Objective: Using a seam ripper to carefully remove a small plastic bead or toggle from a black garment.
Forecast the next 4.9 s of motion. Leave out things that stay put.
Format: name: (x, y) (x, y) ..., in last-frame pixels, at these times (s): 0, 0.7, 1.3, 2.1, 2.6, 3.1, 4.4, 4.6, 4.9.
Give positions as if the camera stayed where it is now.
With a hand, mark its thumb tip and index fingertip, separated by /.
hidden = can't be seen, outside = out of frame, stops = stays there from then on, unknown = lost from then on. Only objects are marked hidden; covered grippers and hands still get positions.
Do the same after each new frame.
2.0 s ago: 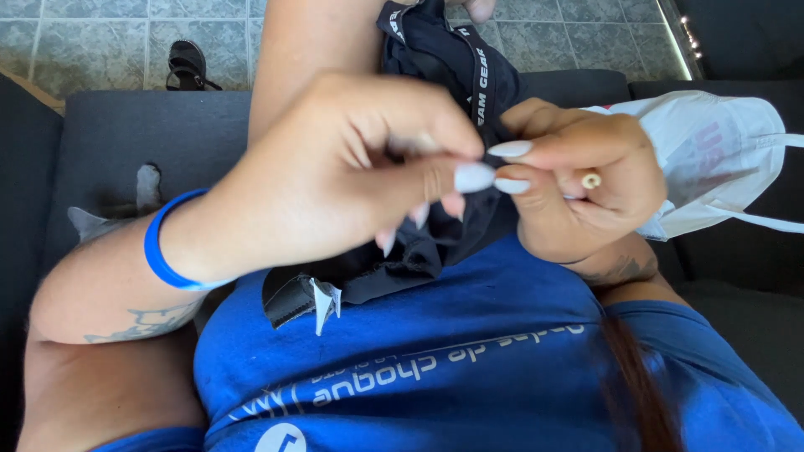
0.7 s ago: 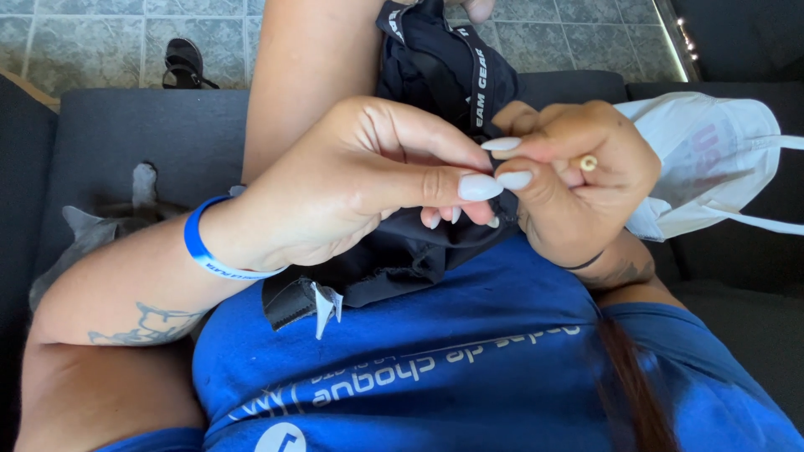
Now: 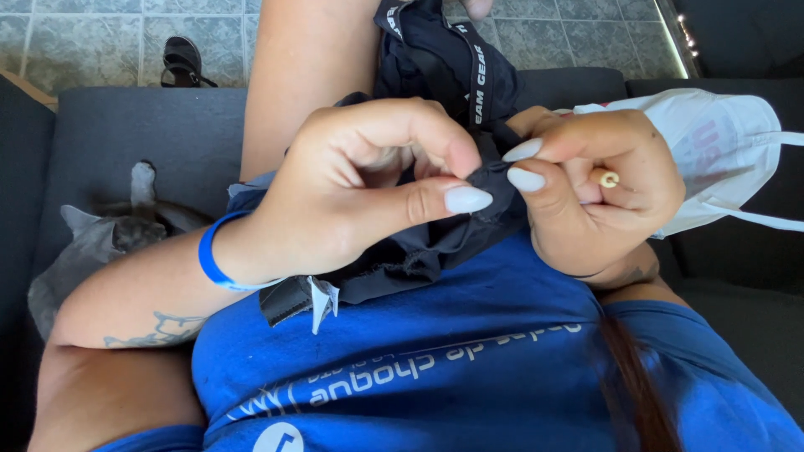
black garment with lettered band: (471, 176) (471, 207) (420, 140) (408, 138) stops
seam ripper with cream handle: (607, 178) (571, 162) (584, 274) (494, 255) (495, 257) (490, 256) (483, 245) (485, 264) (476, 265)
left hand: (467, 197)/(471, 174) (432, 214)/(455, 213) (377, 242)/(389, 227) (377, 264)/(395, 261) (395, 255)/(399, 250) (386, 256)/(401, 238) (394, 244)/(402, 234) (385, 248)/(398, 239) (395, 255)/(402, 241)
right hand: (525, 165)/(544, 149) (504, 177)/(509, 188) (566, 295)/(561, 219) (489, 280)/(505, 239) (486, 257)/(508, 239) (483, 257)/(505, 240) (470, 256)/(491, 226) (475, 276)/(496, 249) (479, 285)/(490, 251)

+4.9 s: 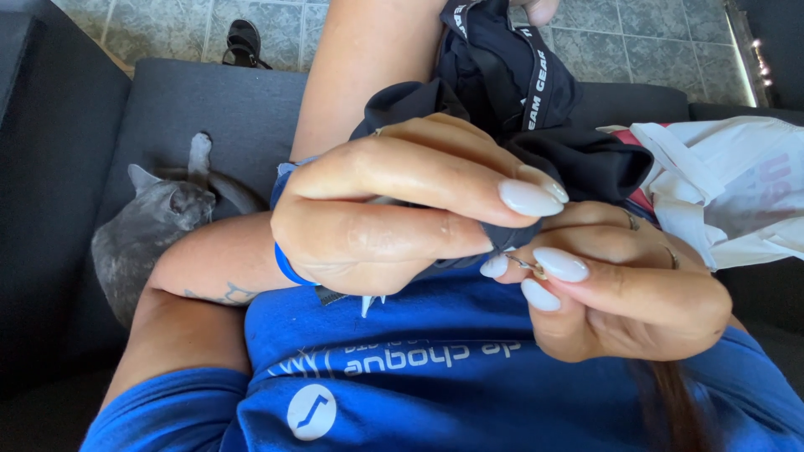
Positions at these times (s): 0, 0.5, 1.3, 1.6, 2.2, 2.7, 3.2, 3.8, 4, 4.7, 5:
left hand: (475, 245)/(487, 231) (479, 235)/(492, 231) (505, 239)/(527, 199) (482, 232)/(521, 186) (472, 244)/(500, 200) (479, 242)/(520, 191) (492, 247)/(521, 207) (476, 238)/(492, 220) (477, 232)/(489, 221) (474, 232)/(490, 223) (482, 232)/(517, 195)
right hand: (536, 289)/(557, 256) (531, 278)/(554, 247) (526, 269)/(545, 241) (536, 281)/(567, 247) (534, 286)/(555, 264) (532, 282)/(546, 249) (519, 278)/(560, 271) (527, 275)/(565, 263) (531, 268)/(561, 258) (533, 270)/(556, 247) (532, 271)/(550, 246)

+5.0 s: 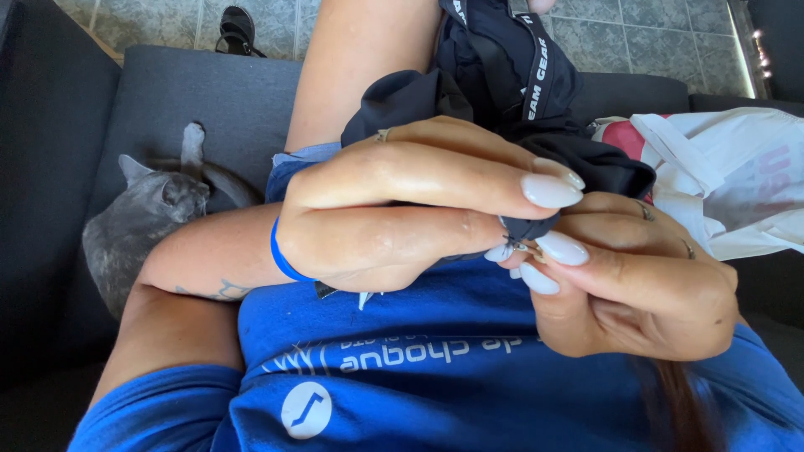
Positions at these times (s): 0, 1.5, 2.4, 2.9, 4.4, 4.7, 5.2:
seam ripper with cream handle: (535, 251) (543, 255) (544, 249) (559, 265) (542, 257) (540, 255) (566, 272)
left hand: (486, 229)/(524, 191) (496, 224)/(533, 174) (506, 242)/(541, 185) (490, 233)/(536, 184) (495, 237)/(543, 195) (514, 224)/(536, 196) (512, 221)/(533, 179)
right hand: (535, 268)/(555, 243) (547, 269)/(568, 246) (536, 260)/(585, 239) (558, 271)/(588, 251) (543, 259)/(569, 254) (533, 267)/(561, 240) (565, 284)/(588, 263)

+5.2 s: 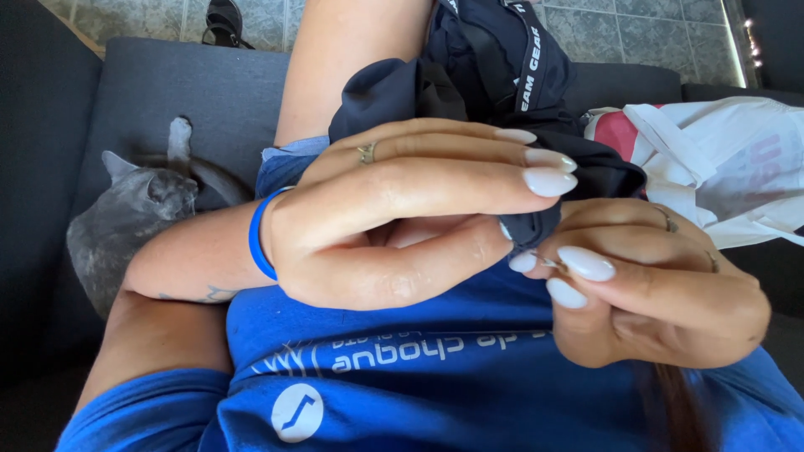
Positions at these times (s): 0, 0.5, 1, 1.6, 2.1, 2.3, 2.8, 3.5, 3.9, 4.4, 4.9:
black garment with lettered band: (490, 110) (488, 110) (490, 109) (481, 142) (513, 145) (514, 140) (523, 148) (531, 167) (539, 170) (544, 173) (546, 174)
seam ripper with cream handle: (560, 267) (553, 262) (536, 254) (621, 192) (629, 173) (622, 185) (665, 175) (696, 171) (638, 245) (583, 233) (580, 230)
left hand: (505, 217)/(526, 174) (504, 220)/(523, 181) (505, 209)/(531, 190) (468, 185)/(503, 180) (482, 193)/(499, 171) (529, 217)/(498, 175) (511, 165)/(506, 168) (521, 212)/(520, 194) (495, 203)/(531, 185) (503, 208)/(540, 195) (505, 209)/(535, 190)
right hand: (559, 280)/(582, 259) (552, 267)/(571, 251) (523, 261)/(562, 254) (518, 201)/(529, 153) (539, 184)/(553, 162) (540, 192)/(550, 159) (567, 166)/(581, 150) (686, 208)/(606, 149) (603, 243)/(596, 226) (574, 254)/(603, 205) (576, 239)/(601, 205)

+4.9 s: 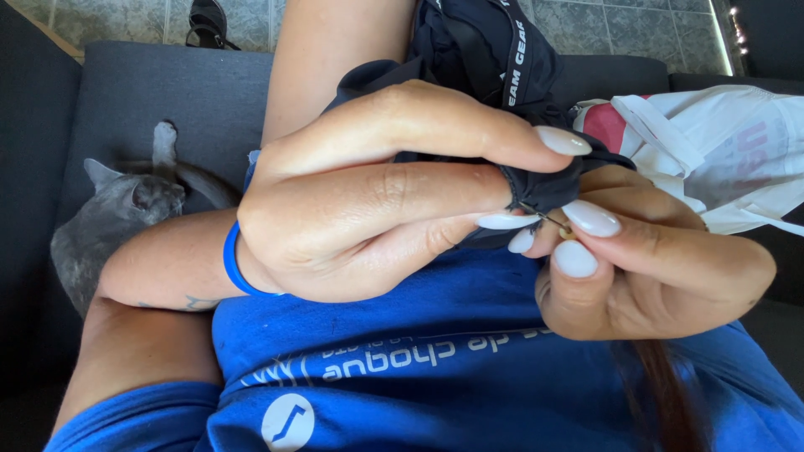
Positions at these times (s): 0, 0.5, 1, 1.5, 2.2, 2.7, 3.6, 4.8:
black garment with lettered band: (521, 178) (518, 176) (517, 174) (516, 170) (512, 173) (509, 175) (479, 101) (480, 102)
seam ripper with cream handle: (564, 230) (558, 228) (555, 221) (554, 217) (549, 215) (545, 212) (532, 205) (552, 226)
left hand: (481, 215)/(512, 194) (481, 211)/(510, 197) (472, 209)/(515, 189) (466, 212)/(511, 182) (476, 206)/(514, 183) (462, 204)/(519, 176) (505, 192)/(533, 137) (464, 199)/(511, 169)
right hand: (561, 239)/(584, 204) (558, 238)/(571, 201) (557, 223)/(579, 197) (548, 222)/(579, 197) (550, 220)/(576, 204) (547, 216)/(582, 216) (525, 212)/(556, 204) (550, 234)/(569, 198)

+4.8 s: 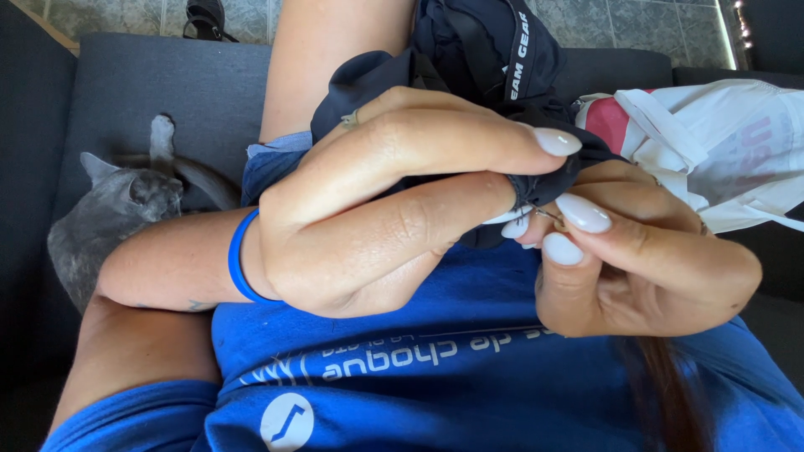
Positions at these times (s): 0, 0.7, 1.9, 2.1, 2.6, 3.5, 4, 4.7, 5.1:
black garment with lettered band: (490, 94) (485, 95) (479, 91) (479, 91) (515, 164) (462, 158) (521, 151) (536, 172) (530, 111)
seam ripper with cream handle: (559, 223) (553, 219) (556, 226) (552, 225) (656, 199) (624, 189) (678, 199) (715, 225) (608, 244)
left hand: (472, 196)/(520, 164) (506, 208)/(540, 166) (487, 189)/(527, 143) (487, 195)/(521, 163) (486, 167)/(520, 117) (516, 190)/(484, 167) (497, 184)/(516, 186) (488, 188)/(514, 166) (489, 217)/(522, 185)
right hand: (557, 231)/(578, 195) (545, 216)/(593, 209) (547, 227)/(586, 215) (543, 229)/(585, 217) (608, 213)/(606, 196) (535, 177)/(531, 145) (584, 178)/(571, 149) (741, 248)/(698, 130) (584, 245)/(655, 225)

